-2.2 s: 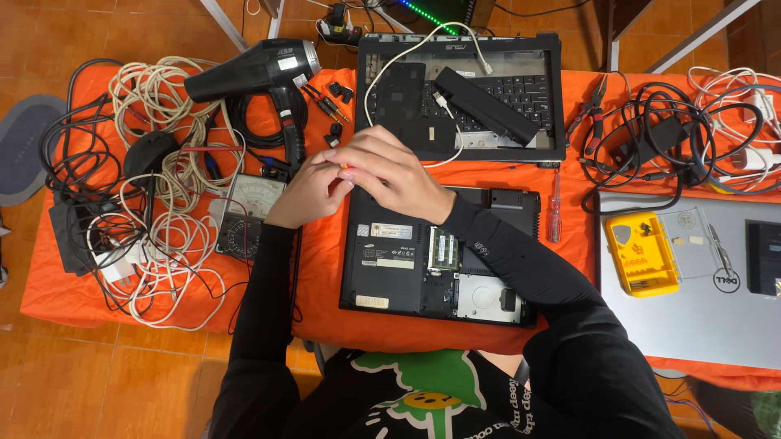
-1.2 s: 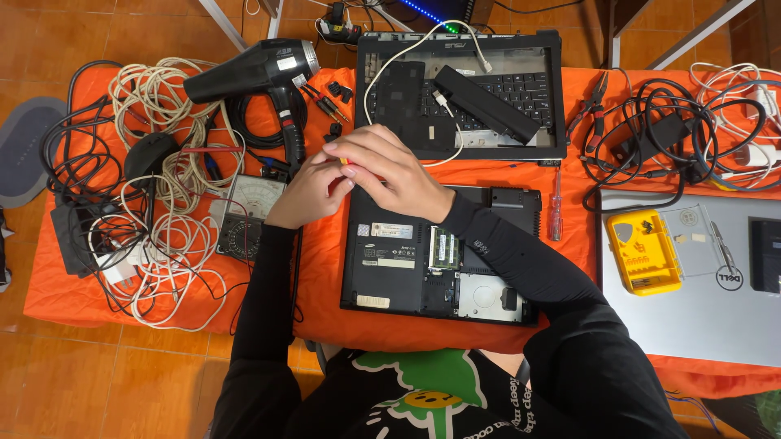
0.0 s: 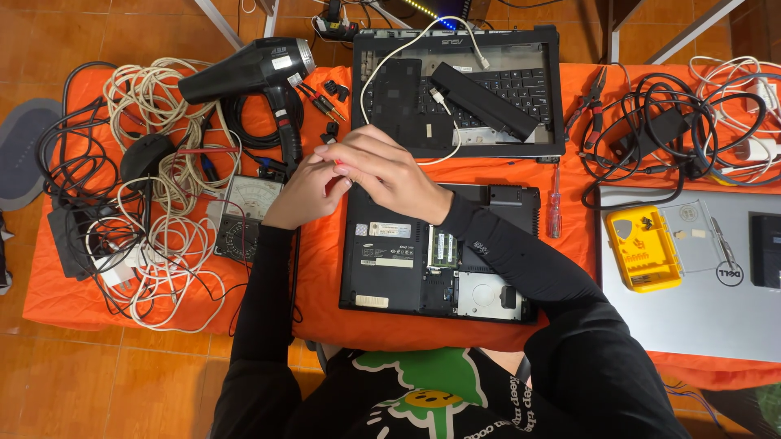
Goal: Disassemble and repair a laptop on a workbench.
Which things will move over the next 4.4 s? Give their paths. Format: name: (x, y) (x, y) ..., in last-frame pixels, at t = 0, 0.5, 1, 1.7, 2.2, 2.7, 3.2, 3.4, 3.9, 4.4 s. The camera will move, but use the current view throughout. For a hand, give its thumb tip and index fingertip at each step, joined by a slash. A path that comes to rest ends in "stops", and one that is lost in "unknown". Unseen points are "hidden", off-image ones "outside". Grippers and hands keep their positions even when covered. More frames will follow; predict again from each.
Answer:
yellow and red screwdriver: (340, 165) (338, 164) (340, 166) (350, 154) (430, 111) (619, 185) (722, 287) (721, 282) outside (717, 295)
right hand: (338, 174)/(322, 153) (338, 172)/(324, 152) (339, 172)/(326, 152) (349, 157)/(339, 126) (449, 108)/(470, 74) (657, 191)/(713, 175) outside outside/(760, 301) outside (746, 319)/(768, 327)

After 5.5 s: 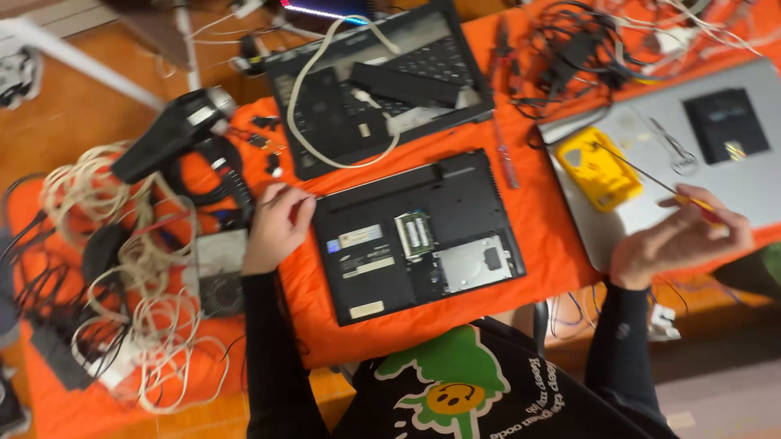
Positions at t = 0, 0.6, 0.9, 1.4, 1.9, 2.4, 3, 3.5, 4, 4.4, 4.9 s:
yellow and red screwdriver: (671, 191) (671, 191) (661, 194) (620, 187) (602, 183) (583, 173) (571, 172) (561, 172) (560, 173) (578, 173) (570, 172)
right hand: (695, 205)/(710, 210) (713, 210)/(730, 210) (703, 215)/(723, 211) (658, 199)/(675, 199) (641, 190)/(653, 188) (627, 182)/(645, 175) (612, 179)/(627, 174) (597, 178)/(613, 175) (595, 181)/(611, 177) (619, 185)/(633, 178) (609, 182)/(628, 175)

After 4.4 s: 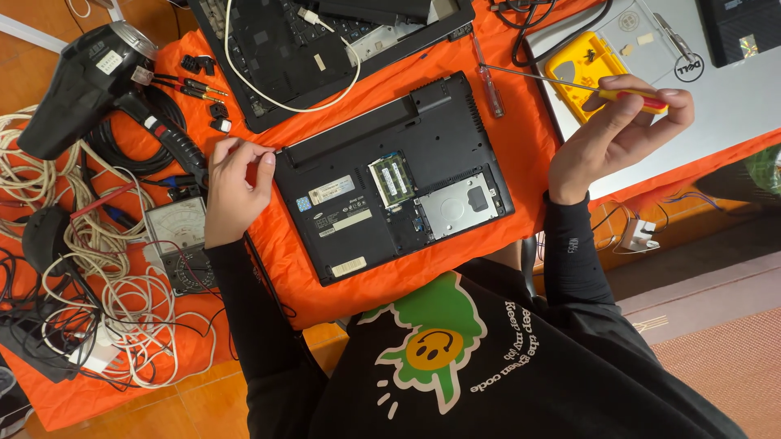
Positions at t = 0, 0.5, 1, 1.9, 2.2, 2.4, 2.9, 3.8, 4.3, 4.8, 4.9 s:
yellow and red screwdriver: (587, 88) (577, 88) (579, 92) (564, 101) (566, 105) (570, 110) (563, 107) (577, 101) (504, 124) (507, 112) (516, 106)
black Samsung laptop: (392, 180) (392, 180) (392, 180) (392, 180) (392, 180) (392, 180) (392, 180) (392, 180) (377, 176) (372, 191) (373, 192)
left hand: (273, 156)/(270, 157) (273, 158)/(271, 158) (271, 157)/(270, 155) (256, 146)/(267, 150) (258, 146)/(268, 150) (259, 146)/(268, 150) (257, 147)/(267, 150) (258, 215)/(261, 201) (287, 206)/(288, 209) (297, 214)/(305, 206) (296, 217)/(305, 209)
right hand: (637, 100)/(654, 89) (625, 97)/(650, 85) (624, 96)/(645, 89) (603, 108)/(626, 108) (604, 108)/(627, 109) (612, 118)/(635, 116) (601, 110)/(624, 112) (618, 112)/(637, 109) (522, 145)/(535, 140) (521, 138)/(534, 109) (525, 140)/(537, 107)

